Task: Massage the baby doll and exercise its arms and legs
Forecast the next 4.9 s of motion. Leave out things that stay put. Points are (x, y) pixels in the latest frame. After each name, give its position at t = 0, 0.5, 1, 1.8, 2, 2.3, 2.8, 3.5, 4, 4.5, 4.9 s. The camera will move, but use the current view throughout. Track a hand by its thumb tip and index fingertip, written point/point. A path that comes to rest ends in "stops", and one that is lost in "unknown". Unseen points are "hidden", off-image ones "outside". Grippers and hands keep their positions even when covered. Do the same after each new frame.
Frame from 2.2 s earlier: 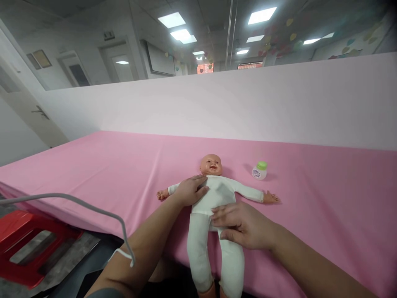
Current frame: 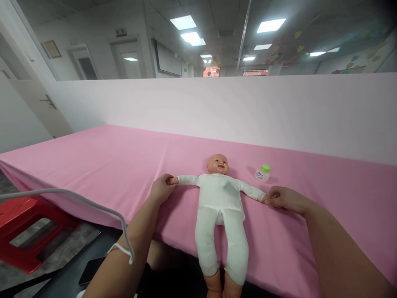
left hand: (177, 186)/(174, 181) (178, 178)/(174, 176) (175, 174)/(175, 176) (177, 177)/(175, 175) (176, 174)/(175, 176) (174, 178)/(174, 175) (178, 177)/(176, 177) (177, 179)/(175, 175) (175, 175)/(175, 177) (177, 178)/(176, 177) (176, 174)/(174, 179)
right hand: (266, 200)/(274, 201) (265, 196)/(260, 191) (267, 185)/(265, 188) (268, 185)/(266, 187) (271, 182)/(266, 186) (270, 183)/(267, 183) (267, 186)/(264, 186) (270, 184)/(267, 182) (269, 181)/(267, 187) (266, 188)/(263, 187) (266, 183)/(264, 191)

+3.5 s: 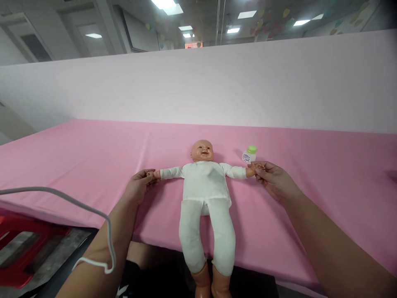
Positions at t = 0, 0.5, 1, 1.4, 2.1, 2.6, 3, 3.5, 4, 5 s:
left hand: (156, 175)/(156, 171) (154, 171)/(155, 173) (157, 174)/(156, 173) (154, 171)/(155, 175) (159, 176)/(157, 174) (154, 173)/(156, 173) (158, 176)/(157, 172) (158, 175)/(153, 170) (157, 168)/(150, 164) (195, 187)/(200, 176)
right hand: (255, 168)/(252, 166) (254, 165)/(253, 171) (251, 173)/(249, 170) (252, 167)/(250, 174) (249, 175)/(249, 176) (253, 168)/(250, 175) (253, 172)/(251, 169) (250, 174)/(251, 166) (255, 163)/(259, 157) (213, 192)/(206, 178)

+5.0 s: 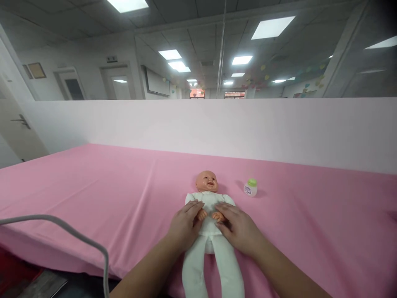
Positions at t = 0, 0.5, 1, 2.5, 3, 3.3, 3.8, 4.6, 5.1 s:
left hand: (202, 217)/(207, 205) (165, 193)/(166, 195) (164, 192)/(167, 194) (164, 193)/(166, 196) (199, 214)/(201, 202) (201, 217)/(206, 205) (168, 192)/(168, 193) (193, 204)/(192, 197) (195, 208)/(196, 198)
right hand: (220, 223)/(213, 208) (252, 193)/(250, 194) (250, 192)/(248, 192) (253, 194)/(251, 195) (226, 218)/(218, 206) (223, 222)/(213, 211) (251, 194)/(249, 193) (229, 210)/(227, 201) (228, 211)/(224, 202)

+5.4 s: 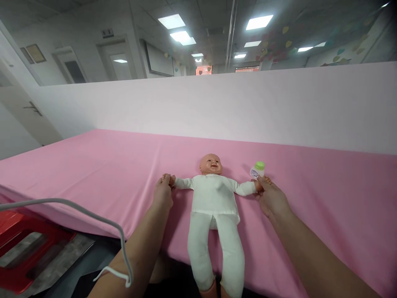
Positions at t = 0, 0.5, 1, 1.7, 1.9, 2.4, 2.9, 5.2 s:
left hand: (170, 176)/(171, 177) (175, 173)/(176, 173) (206, 199)/(212, 190) (168, 176)/(170, 179) (168, 173)/(171, 174) (207, 200)/(212, 189) (170, 174)/(172, 173) (167, 182)/(161, 178)
right hand: (260, 177)/(258, 178) (252, 178)/(252, 174) (223, 203)/(212, 195) unknown

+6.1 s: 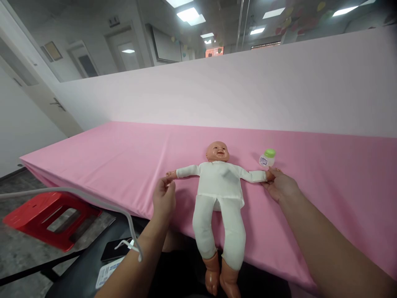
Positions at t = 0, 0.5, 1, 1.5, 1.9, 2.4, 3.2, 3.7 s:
left hand: (173, 183)/(173, 181) (196, 260)/(195, 251) (209, 276)/(202, 251) (166, 248)/(165, 225) (168, 252)/(166, 227) (173, 241)/(172, 219) (202, 205)/(202, 192) (175, 231)/(176, 215)
right hand: (269, 170)/(273, 170) (269, 170)/(273, 171) (269, 170)/(273, 170) (268, 169)/(271, 169) (267, 170)/(269, 168) (267, 164)/(269, 161) (228, 189)/(217, 180) (264, 165)/(265, 162)

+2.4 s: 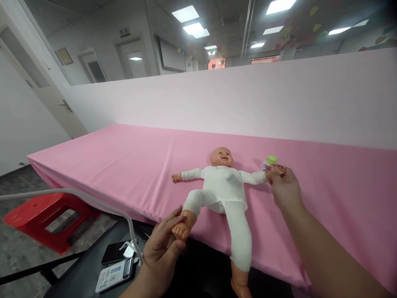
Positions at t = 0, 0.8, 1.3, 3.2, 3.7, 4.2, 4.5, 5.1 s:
left hand: (182, 239)/(181, 218) (209, 206)/(209, 193) (184, 229)/(184, 214) (179, 234)/(181, 219) (177, 249)/(181, 235) (177, 242)/(180, 229) (185, 226)/(187, 213) (199, 205)/(202, 195)
right hand: (270, 169)/(271, 166) (233, 192)/(222, 183) (267, 170)/(268, 168) unknown

